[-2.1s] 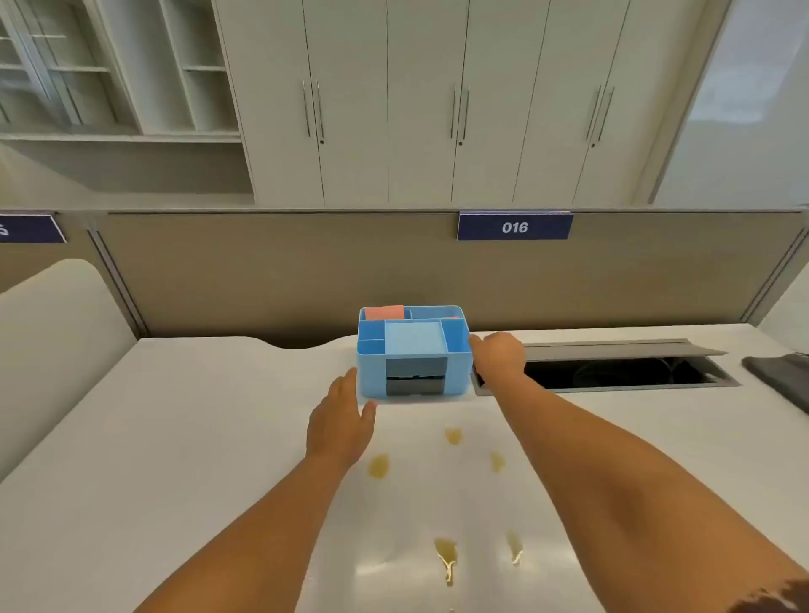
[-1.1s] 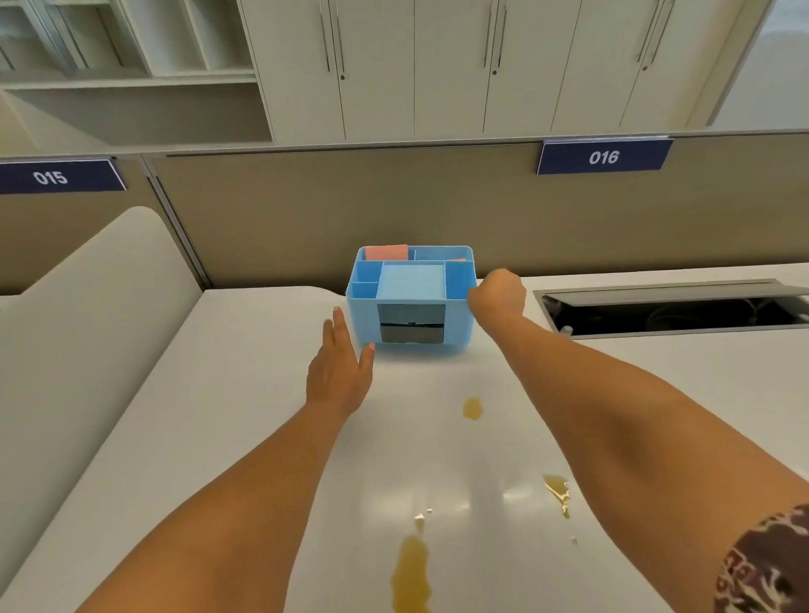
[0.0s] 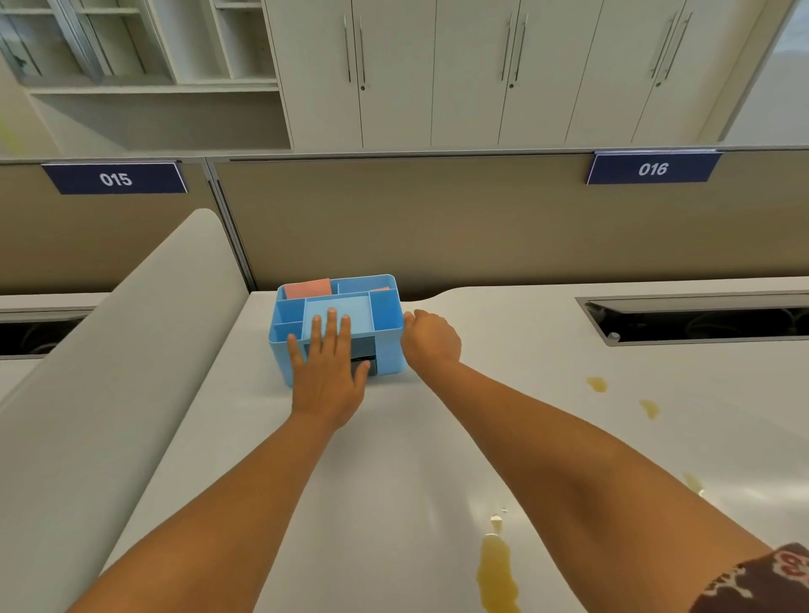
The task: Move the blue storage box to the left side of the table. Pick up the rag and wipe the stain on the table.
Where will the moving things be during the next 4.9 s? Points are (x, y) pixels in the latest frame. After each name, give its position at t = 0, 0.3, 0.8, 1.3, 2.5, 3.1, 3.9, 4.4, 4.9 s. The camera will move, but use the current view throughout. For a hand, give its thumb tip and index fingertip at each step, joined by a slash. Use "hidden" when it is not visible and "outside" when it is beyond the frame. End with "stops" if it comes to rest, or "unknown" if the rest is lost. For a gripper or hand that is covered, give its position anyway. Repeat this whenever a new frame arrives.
left hand: (366, 355)/(342, 311) (399, 364)/(375, 319) (354, 345)/(332, 304) (388, 360)/(365, 317) (782, 525)/(719, 445) outside outside outside outside
right hand: (409, 320)/(413, 321) (422, 328)/(431, 298) (401, 338)/(409, 304) (429, 344)/(438, 308) outside outside outside outside outside

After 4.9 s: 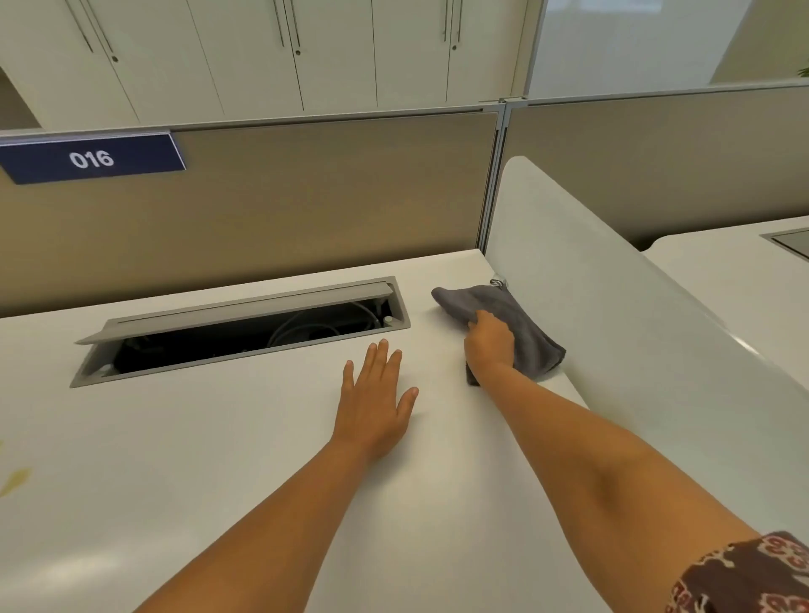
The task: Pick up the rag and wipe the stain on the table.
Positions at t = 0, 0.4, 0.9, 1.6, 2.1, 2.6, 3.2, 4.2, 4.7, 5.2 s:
dark gray rag: (501, 331) (470, 319) (359, 425) outside outside outside outside outside outside outside
left hand: (414, 381)/(398, 342) (371, 398)/(360, 355) (134, 577)/(145, 489) outside outside outside outside outside outside outside
right hand: (479, 321)/(477, 319) (482, 303)/(474, 306) (331, 440)/(332, 434) outside outside outside outside outside outside outside

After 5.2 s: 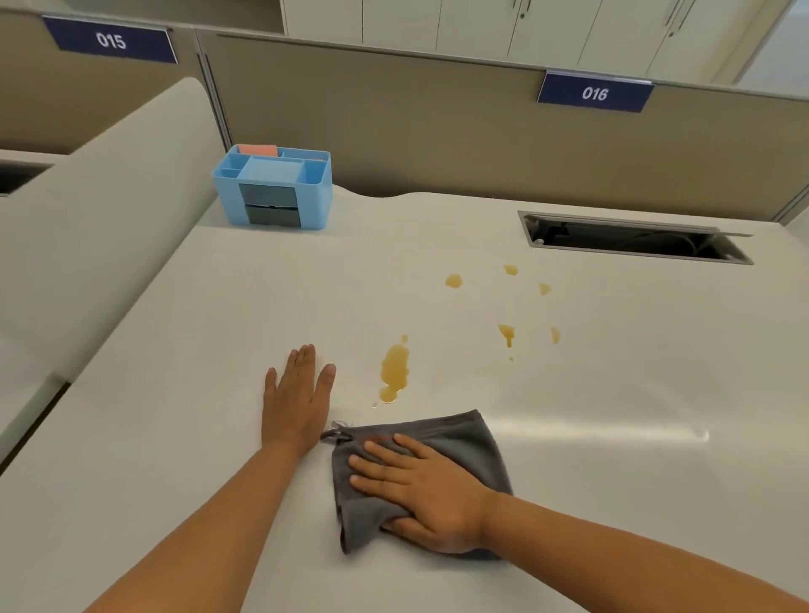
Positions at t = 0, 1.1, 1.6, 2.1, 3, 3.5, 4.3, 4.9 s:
dark gray rag: (417, 480) (459, 342) (601, 366) (715, 467) (418, 412) (664, 478) (703, 526) (632, 353)
left hand: (324, 368)/(308, 344) (329, 371)/(298, 338) (331, 373)/(297, 340) (334, 373)/(300, 340) (328, 373)/(297, 343) (335, 409)/(300, 368) (378, 368)/(339, 331) (379, 316)/(344, 287)
right hand: (377, 512)/(348, 467) (424, 316)/(440, 295) (571, 333)/(587, 318) (680, 417)/(706, 408) (369, 398)/(374, 362) (623, 432)/(639, 409) (676, 466)/(713, 466) (610, 318)/(640, 317)

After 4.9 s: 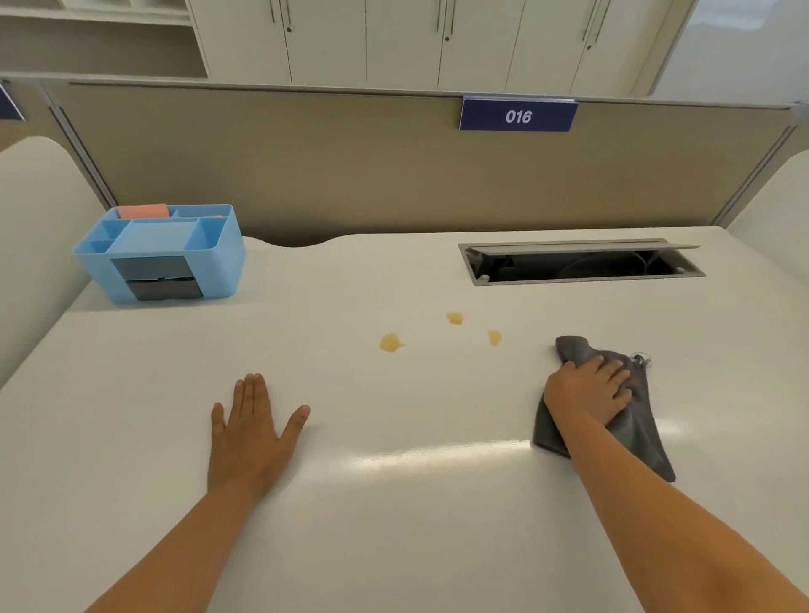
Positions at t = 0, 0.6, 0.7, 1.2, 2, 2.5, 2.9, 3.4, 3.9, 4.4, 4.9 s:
dark gray rag: (603, 404) (449, 320) (423, 320) (379, 380) (542, 568) (474, 487) (357, 381) (290, 450) outside outside outside
left hand: (298, 407)/(252, 373) (309, 387)/(264, 351) (309, 387)/(264, 350) (293, 394)/(248, 360) (226, 542)/(179, 481) (228, 535)/(179, 474) (230, 500)/(191, 442) (200, 519)/(158, 464) (142, 601)/(108, 549) outside/(141, 545) (205, 607)/(170, 528)
right hand: (573, 366)/(605, 360) (412, 298)/(420, 281) (384, 302)/(388, 284) (335, 375)/(326, 347) (499, 505)/(538, 482) (434, 440)/(480, 424) (305, 361)/(334, 333) (231, 463)/(229, 417) outside outside outside/(332, 540)

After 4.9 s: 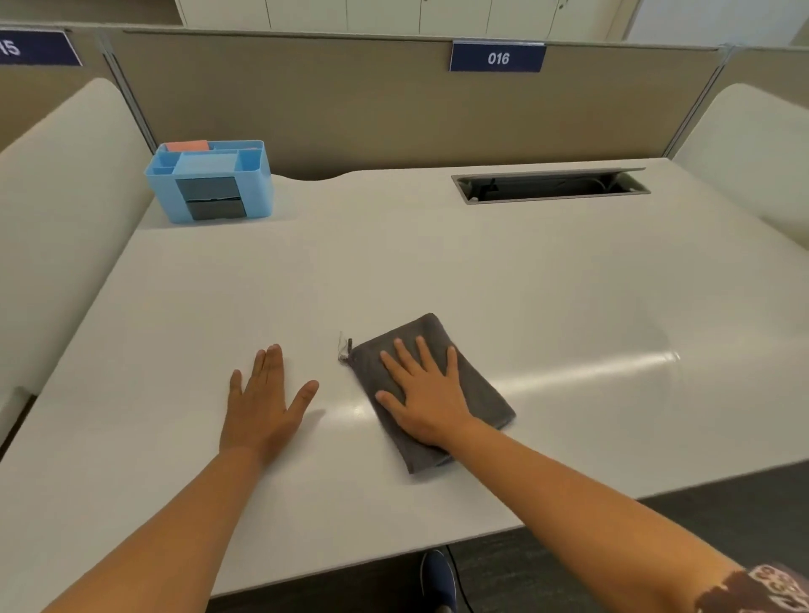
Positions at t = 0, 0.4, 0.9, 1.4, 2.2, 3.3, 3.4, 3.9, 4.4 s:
dark gray rag: (427, 392) (614, 369) (404, 436) (618, 412) (569, 285) (564, 328) (610, 340) (543, 409) (567, 361)
left hand: (307, 381)/(271, 344) (311, 381)/(276, 343) (340, 348)/(304, 325) (451, 333)/(414, 298) (526, 272)/(494, 245) (475, 302)/(444, 269) (469, 310)/(440, 276) (457, 333)/(428, 296) (454, 316)/(428, 283)
right hand: (378, 391)/(382, 350) (578, 348)/(599, 327) (370, 433)/(377, 383) (603, 373)/(624, 348) (567, 243)/(581, 229) (552, 293)/(556, 271) (594, 303)/(604, 283) (515, 366)/(538, 337) (544, 311)/(568, 295)

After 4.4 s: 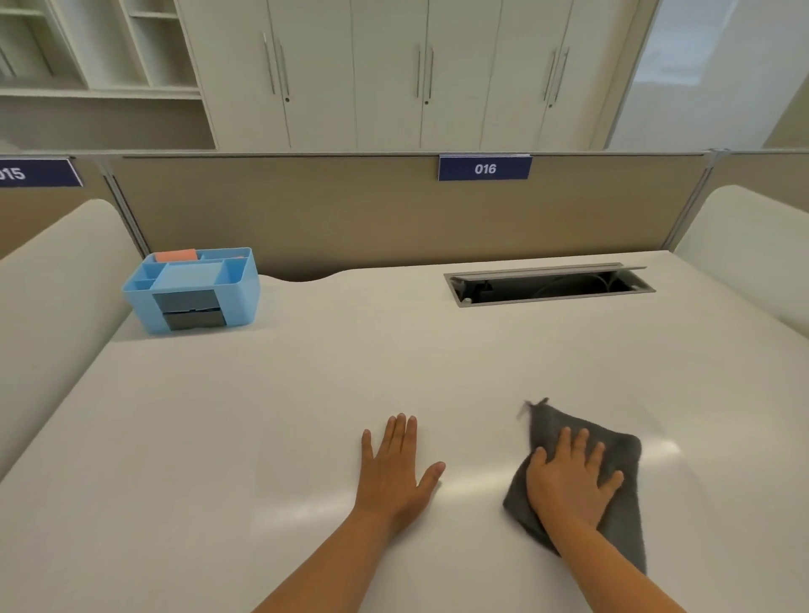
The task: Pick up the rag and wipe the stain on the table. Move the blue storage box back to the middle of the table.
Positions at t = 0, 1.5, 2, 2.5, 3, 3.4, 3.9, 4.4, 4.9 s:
blue storage box: (193, 291) (193, 291) (193, 291) (193, 291) (209, 288) (284, 270) (391, 260) (412, 266) (411, 270)
dark gray rag: (580, 483) (461, 452) (428, 438) stops
left hand: (436, 459)/(409, 412) (366, 402)/(356, 371) (233, 342)/(223, 316) (165, 315)/(119, 282) (174, 301)/(149, 284) (252, 286)/(233, 266) (369, 277)/(350, 256) (393, 281)/(374, 262) (394, 285)/(375, 266)
right hand: (543, 449)/(571, 427) (405, 428)/(400, 404) (285, 310)/(291, 296) (229, 302)/(236, 274) (240, 289)/(246, 289) (323, 276)/(328, 274) (428, 266)/(433, 265) (449, 273)/(453, 271) (447, 276)/(450, 273)

